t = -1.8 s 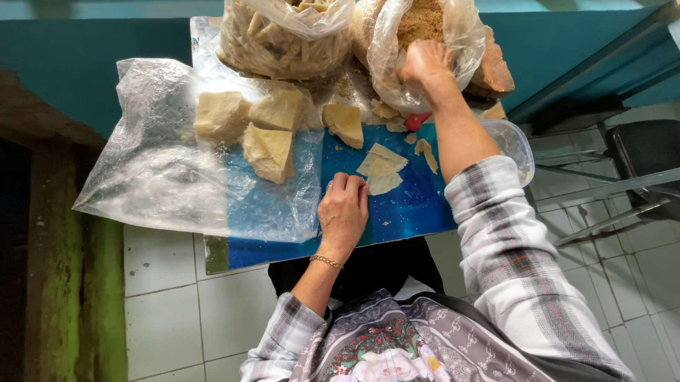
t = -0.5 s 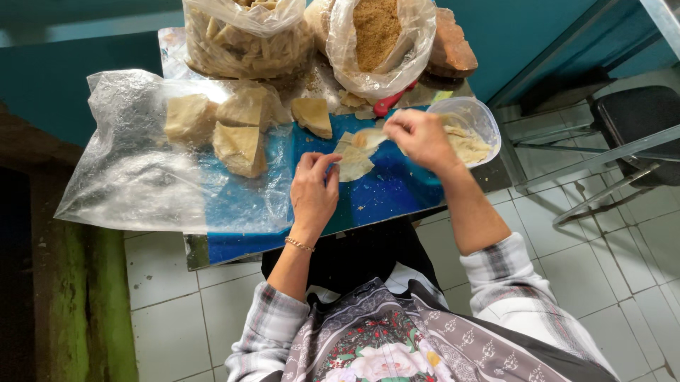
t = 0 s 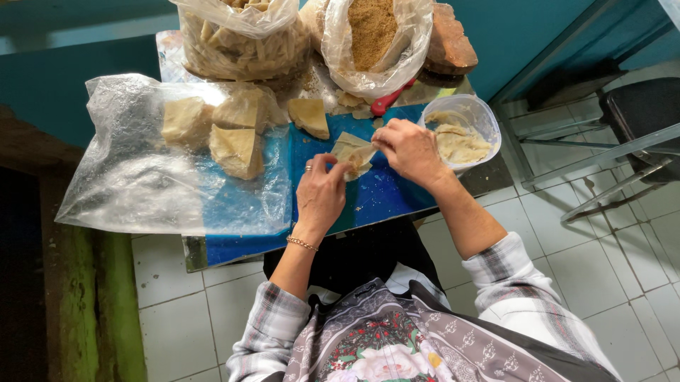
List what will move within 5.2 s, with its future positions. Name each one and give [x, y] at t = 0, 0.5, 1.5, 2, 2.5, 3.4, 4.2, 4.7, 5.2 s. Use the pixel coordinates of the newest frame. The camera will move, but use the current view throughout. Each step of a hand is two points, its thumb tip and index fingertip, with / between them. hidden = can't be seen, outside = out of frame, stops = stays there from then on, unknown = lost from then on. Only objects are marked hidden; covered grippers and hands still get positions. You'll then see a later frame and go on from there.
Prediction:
small white spoon: [362, 154] [361, 124] [359, 58] stops
thin pastry wrapper: [356, 167] [353, 167] [353, 171] [352, 176] [356, 188] stops
left hand: [340, 177]/[348, 168] [341, 175]/[333, 174] [347, 176]/[345, 171] [350, 187]/[348, 180] [352, 191]/[349, 191] [362, 194]/[361, 190] [359, 193]/[359, 193] [361, 194]/[360, 193] [355, 194]/[355, 184]
right hand: [375, 144]/[376, 141] [384, 9]/[389, 10] [356, 184]/[356, 164] [360, 180]/[356, 177] [361, 191]/[359, 188] [366, 185]/[366, 184] [439, 170]/[450, 157] [383, 187]/[362, 176] [366, 192]/[365, 185]

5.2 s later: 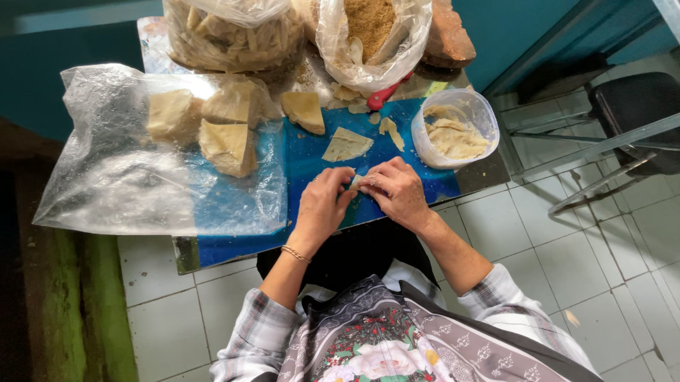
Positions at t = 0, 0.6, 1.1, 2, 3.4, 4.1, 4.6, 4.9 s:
small white spoon: [356, 50] [356, 50] hidden hidden [341, 166] [362, 35] [357, 48] [357, 48]
thin pastry wrapper: [346, 145] [346, 145] [346, 145] [341, 172] [335, 174] stops
left hand: [352, 191]/[352, 181] [353, 182]/[352, 175] [337, 158]/[327, 155] [325, 188]/[328, 185] [319, 193]/[328, 175] [308, 185]/[307, 182] [317, 184]/[308, 185] [320, 182]/[312, 182]
right hand: [363, 189]/[363, 182] [363, 181]/[358, 167] unknown

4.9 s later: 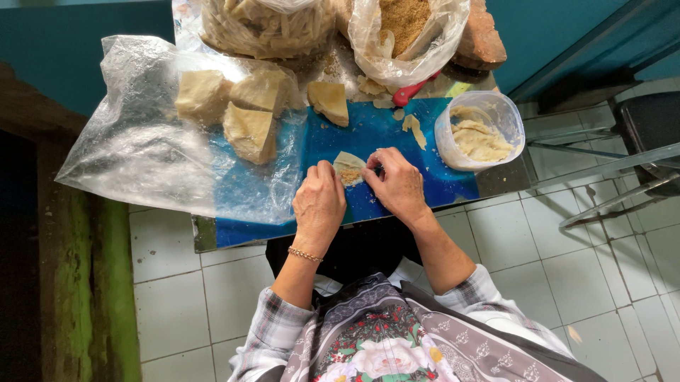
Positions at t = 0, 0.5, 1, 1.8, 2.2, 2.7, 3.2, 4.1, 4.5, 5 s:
thin pastry wrapper: [350, 170] [346, 168] [361, 187] [359, 185] [359, 183] [362, 181] [364, 174] hidden hidden hidden
small stack of pastry wrappers: [328, 101] [328, 101] [328, 101] [328, 101] [328, 101] [328, 101] [328, 101] [328, 101] [329, 102] [357, 93]
left hand: [337, 175]/[329, 175] [344, 187]/[343, 178] [355, 199]/[357, 196] [356, 191]/[353, 191] [356, 191]/[355, 189] [354, 187]/[354, 185] [354, 178]/[354, 175] [349, 171]/[347, 163] [349, 168]/[349, 162] [334, 122]/[337, 108]
right hand: [362, 171]/[370, 166] [359, 193]/[357, 174] [367, 198]/[368, 193] [364, 195]/[366, 189] [365, 189]/[365, 185] [367, 187]/[365, 178] [364, 188]/[361, 164] outside [336, 93]/[341, 89] [367, 84]/[368, 78]

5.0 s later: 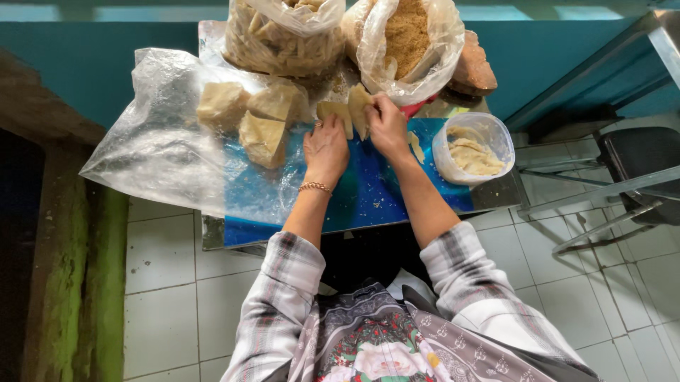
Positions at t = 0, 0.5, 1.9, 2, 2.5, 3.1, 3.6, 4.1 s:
small stack of pastry wrappers: [360, 109] [357, 172] [349, 185] [353, 187] [339, 182] [350, 189] stops
thin pastry wrapper: hidden hidden hidden hidden hidden hidden [391, 162] [371, 174]
left hand: [337, 137]/[340, 124] [344, 180]/[353, 169] [344, 196]/[345, 174] [345, 195]/[345, 175] [329, 193]/[323, 173] [347, 200]/[344, 178] [334, 194]/[329, 179] [334, 194]/[336, 176]
right hand: [369, 103]/[370, 98] [366, 189]/[365, 177] [359, 194]/[358, 185] [367, 185]/[364, 181] [373, 173]/[374, 162] [360, 199]/[359, 192] [404, 165]/[400, 163] [364, 199]/[367, 185]

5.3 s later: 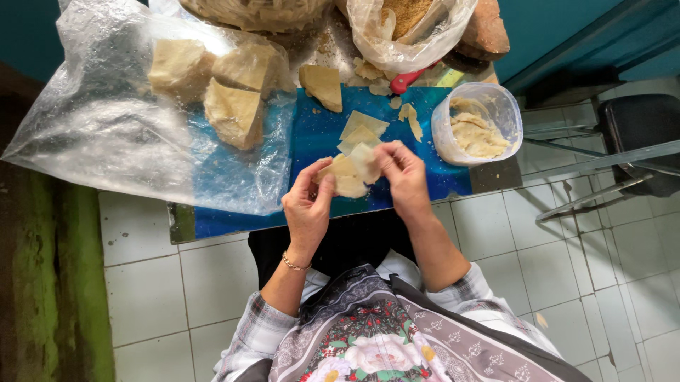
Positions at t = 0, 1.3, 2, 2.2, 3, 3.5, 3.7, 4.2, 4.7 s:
small stack of pastry wrappers: [342, 177] [344, 181] [311, 179] [313, 176] [326, 178] [335, 182] [355, 183] [319, 81] [322, 84]
thin pastry wrapper: [364, 162] hidden [373, 200] stops
thin pastry wrapper: hidden hidden [374, 173] [369, 182] [361, 183] [366, 182] [367, 182] [370, 183] [373, 183]
left hand: [330, 175]/[327, 160] [333, 195]/[337, 169] [300, 184]/[292, 168] [303, 179]/[295, 163] [314, 179]/[310, 162] [323, 185]/[320, 168] [340, 184]/[332, 160] [358, 194]/[360, 182] [357, 202]/[362, 194]
right hand: [378, 150]/[374, 150] [356, 195]/[357, 180] [390, 178]/[389, 170] [366, 210]/[366, 196] [363, 182]/[367, 178] [373, 182]/[371, 169] [359, 177]/[354, 155] [330, 62]/[328, 59] [433, 169]/[442, 127]

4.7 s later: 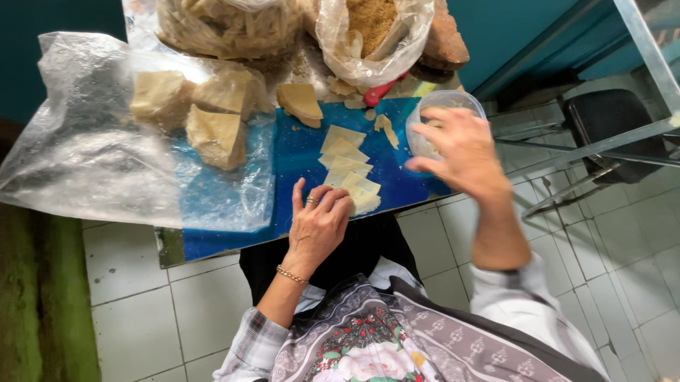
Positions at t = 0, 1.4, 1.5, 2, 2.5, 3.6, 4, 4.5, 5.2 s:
left hand: [343, 211]/[348, 202] [344, 219]/[347, 203] [345, 221]/[347, 207] [344, 214]/[346, 205] [336, 206]/[341, 198] [338, 209]/[342, 192] [336, 218]/[340, 201] [331, 217]/[335, 207] [331, 217]/[335, 211]
right hand: [412, 172]/[416, 132] [370, 200]/[347, 186] [372, 191]/[346, 180] [374, 143]/[335, 142] [354, 120]/[335, 103] [347, 144]/[333, 129] [360, 144]/[356, 129] [361, 206]/[340, 190] [389, 168]/[373, 154]

